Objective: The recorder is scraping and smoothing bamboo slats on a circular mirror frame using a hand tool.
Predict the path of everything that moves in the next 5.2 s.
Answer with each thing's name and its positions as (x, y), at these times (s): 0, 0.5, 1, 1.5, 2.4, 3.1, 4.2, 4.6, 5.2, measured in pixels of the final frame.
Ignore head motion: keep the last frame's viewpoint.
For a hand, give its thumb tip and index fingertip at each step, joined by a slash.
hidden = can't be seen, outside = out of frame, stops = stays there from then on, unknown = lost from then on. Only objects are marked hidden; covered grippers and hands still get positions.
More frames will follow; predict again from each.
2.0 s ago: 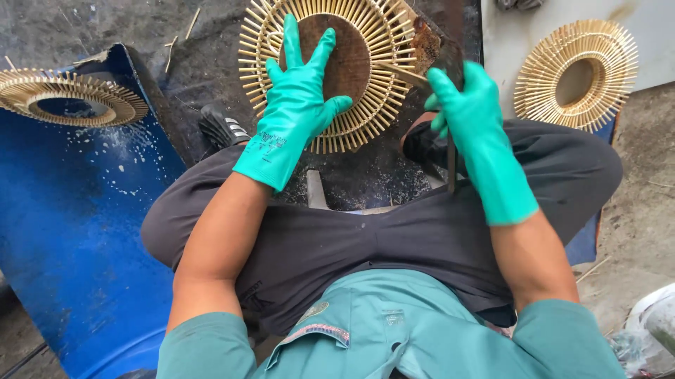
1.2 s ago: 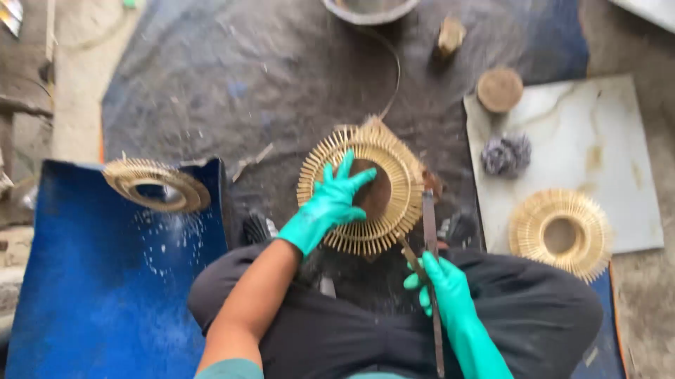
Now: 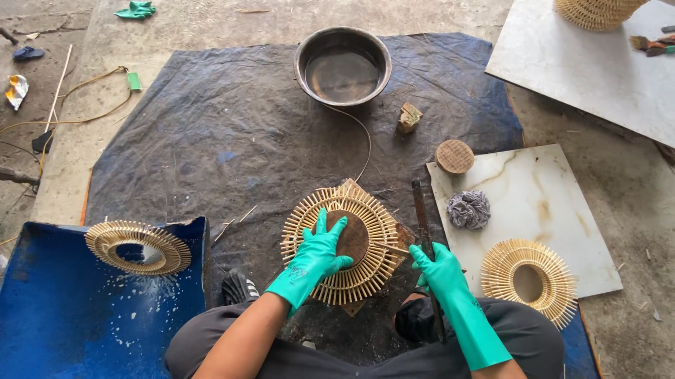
long dark metal blade tool: (427, 253) (425, 251) (425, 251) (440, 234) (428, 289) (408, 315) (433, 237) (428, 258) (414, 322)
short bamboo stick: (409, 253) (408, 252) (407, 250) (418, 235) (409, 281) (395, 313) (420, 242) (407, 258) (400, 308)
right hand: (412, 248)/(418, 253) (409, 248)/(417, 252) (410, 244)/(416, 248) (423, 235)/(428, 237) (421, 269)/(409, 278) (402, 295)/(389, 304) (415, 240)/(423, 239) (417, 254)/(411, 262) (406, 299)/(392, 312)

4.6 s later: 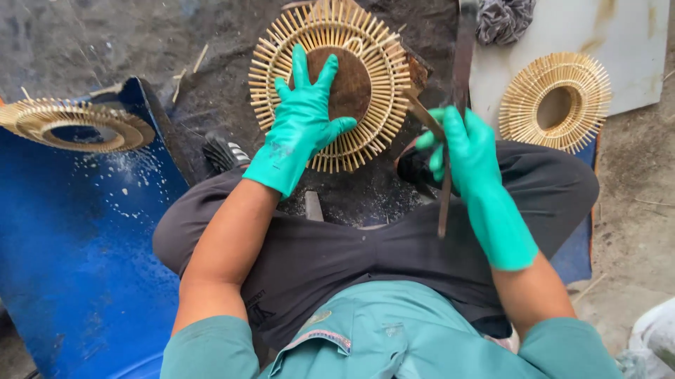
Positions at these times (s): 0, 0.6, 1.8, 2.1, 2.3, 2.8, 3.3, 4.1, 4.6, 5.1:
round bamboo spoke frame with wooden center disc: (330, 88) (330, 94) (329, 95) (329, 92) (330, 93) (330, 93) (333, 99) (336, 105) (336, 101) (331, 98)
long dark metal blade tool: (456, 118) (425, 196) (523, 159) (477, 166) (478, 176) (471, 168) (463, 183) (473, 197) (481, 198) (466, 186)
short bamboo stick: (426, 118) (409, 181) (431, 134) (409, 142) (410, 146) (404, 146) (405, 156) (403, 175) (408, 166) (406, 157)
left hand: (350, 129)/(334, 58) (349, 134)/(333, 62) (345, 132)/(334, 68) (345, 132)/(339, 70) (344, 134)/(341, 71) (344, 134)/(344, 73) (342, 134)/(346, 73) (344, 137)/(346, 75) (337, 140)/(347, 81) (337, 141)/(346, 87)
right hand: (443, 114)/(430, 121) (419, 173)/(399, 182) (457, 130)/(459, 115) (418, 147)/(415, 135) (416, 146)/(412, 138) (410, 151)/(406, 146) (411, 156)/(407, 150) (407, 160)/(401, 155) (411, 160)/(405, 158) (409, 162)/(408, 157)

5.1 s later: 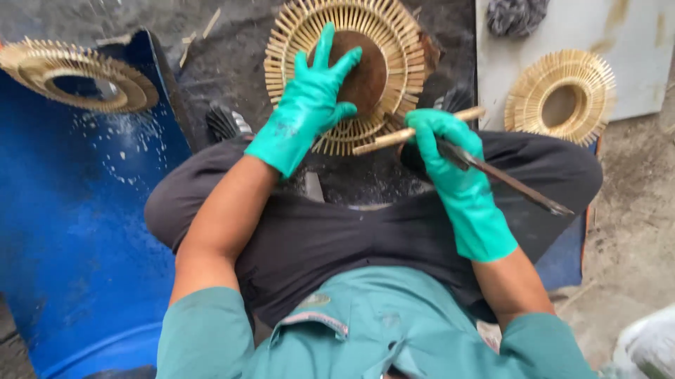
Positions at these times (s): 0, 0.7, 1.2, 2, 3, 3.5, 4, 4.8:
long dark metal blade tool: (475, 164) (486, 175) (489, 159) (527, 63) (452, 161) (428, 177) (431, 172) (432, 187)
short bamboo stick: (417, 132) (421, 146) (421, 131) (458, 81) (430, 164) (409, 175) (415, 169) (413, 187)
left hand: (346, 118)/(360, 63) (351, 124)/(357, 58) (344, 119)/(358, 59) (357, 121)/(361, 63) (362, 118)/(360, 57) (359, 119)/(357, 58) (359, 122)/(359, 64) (356, 126)/(362, 67)
right hand: (420, 136)/(418, 132) (425, 135)/(422, 128) (424, 126)/(423, 118) (471, 81)/(476, 88) (454, 143)/(427, 150) (431, 154)/(404, 169) (434, 141)/(406, 157) (430, 161)/(402, 176)

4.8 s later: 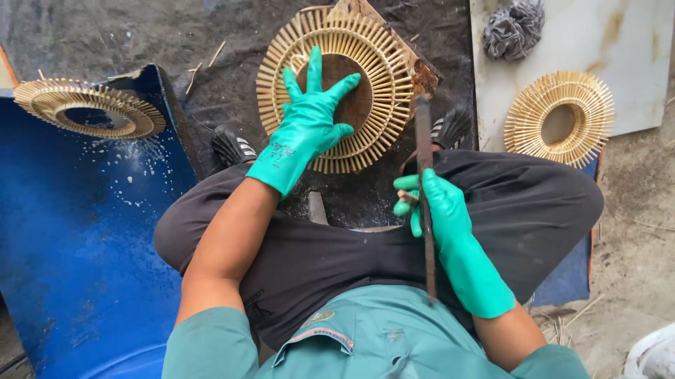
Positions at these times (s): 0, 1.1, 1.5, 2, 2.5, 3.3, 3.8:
long dark metal blade tool: (427, 198) (453, 151) (456, 84) (440, 185) (426, 186) (455, 88) (522, 159)
short bamboo stick: (408, 198) (421, 166) (440, 93) (430, 173) (412, 181) (448, 93) (460, 134)
left hand: (349, 136)/(353, 76) (345, 139)/(353, 79) (350, 133)/(347, 68) (352, 128)/(348, 69) (350, 130)/(353, 72) (355, 130)/(352, 63) (349, 123)/(345, 62)
right hand: (425, 171)/(397, 186) (441, 146)/(426, 151) (429, 88)/(446, 89) (443, 149)/(410, 168) (424, 163)/(397, 183) (435, 86)/(452, 85) (454, 133)/(465, 121)

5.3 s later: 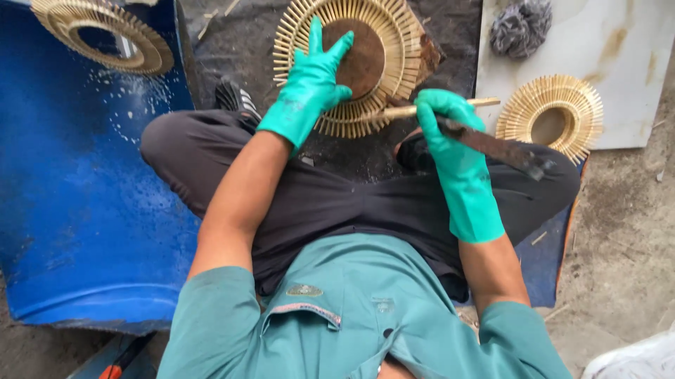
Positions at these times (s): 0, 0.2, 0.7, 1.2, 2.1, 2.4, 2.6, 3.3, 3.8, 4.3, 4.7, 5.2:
long dark metal blade tool: (466, 137) (463, 132) (469, 138) (507, 116) (439, 130) (416, 148) (417, 157) (414, 143) (461, 58) (456, 54) (447, 52) (460, 48)
short bamboo stick: (432, 108) (422, 105) (424, 109) (433, 98) (420, 116) (402, 139) (404, 147) (404, 139) (443, 65) (444, 62) (442, 59) (451, 55)
right hand: (422, 114)/(425, 105) (420, 110)/(422, 101) (421, 110)/(423, 100) (450, 90)/(452, 83) (436, 93)/(426, 89) (411, 123)/(396, 123) (411, 127)/(395, 128) (413, 116)/(395, 114) (436, 63)/(452, 58) (430, 55)/(446, 54) (425, 54)/(440, 54) (437, 47)/(451, 47)

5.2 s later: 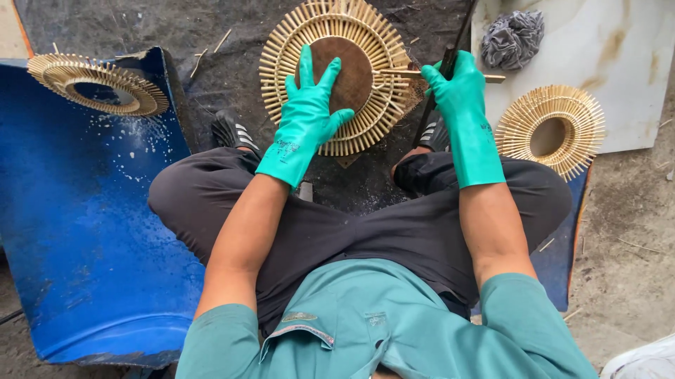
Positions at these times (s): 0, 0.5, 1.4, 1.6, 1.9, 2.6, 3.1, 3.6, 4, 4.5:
round bamboo spoke frame with wooden center disc: (334, 77) (334, 70) (337, 90) (336, 77) stops
long dark metal blade tool: (447, 67) (433, 73) (473, 188) (451, 160) (440, 165) (440, 171) (452, 163) (468, 78) (444, 80) (445, 70)
short bamboo stick: (439, 75) (429, 79) (424, 166) (402, 141) (401, 144) (408, 146) (421, 137) (452, 85) (433, 89) (435, 73)
left hand: (349, 118)/(335, 61) (340, 113)/(341, 57) (339, 114)/(332, 71) (340, 109)/(334, 61) (339, 105)/(337, 57) (329, 103)/(342, 70) (339, 110)/(339, 59) (348, 115)/(338, 55) stops
right hand: (424, 68)/(438, 67) (413, 79)/(430, 77) (420, 159)/(422, 149) (407, 141)/(408, 132) (402, 143)/(404, 133) (404, 145)/(407, 137) (414, 134)/(419, 125) (440, 75)/(452, 80) (418, 84)/(436, 84) (423, 66)/(438, 68)

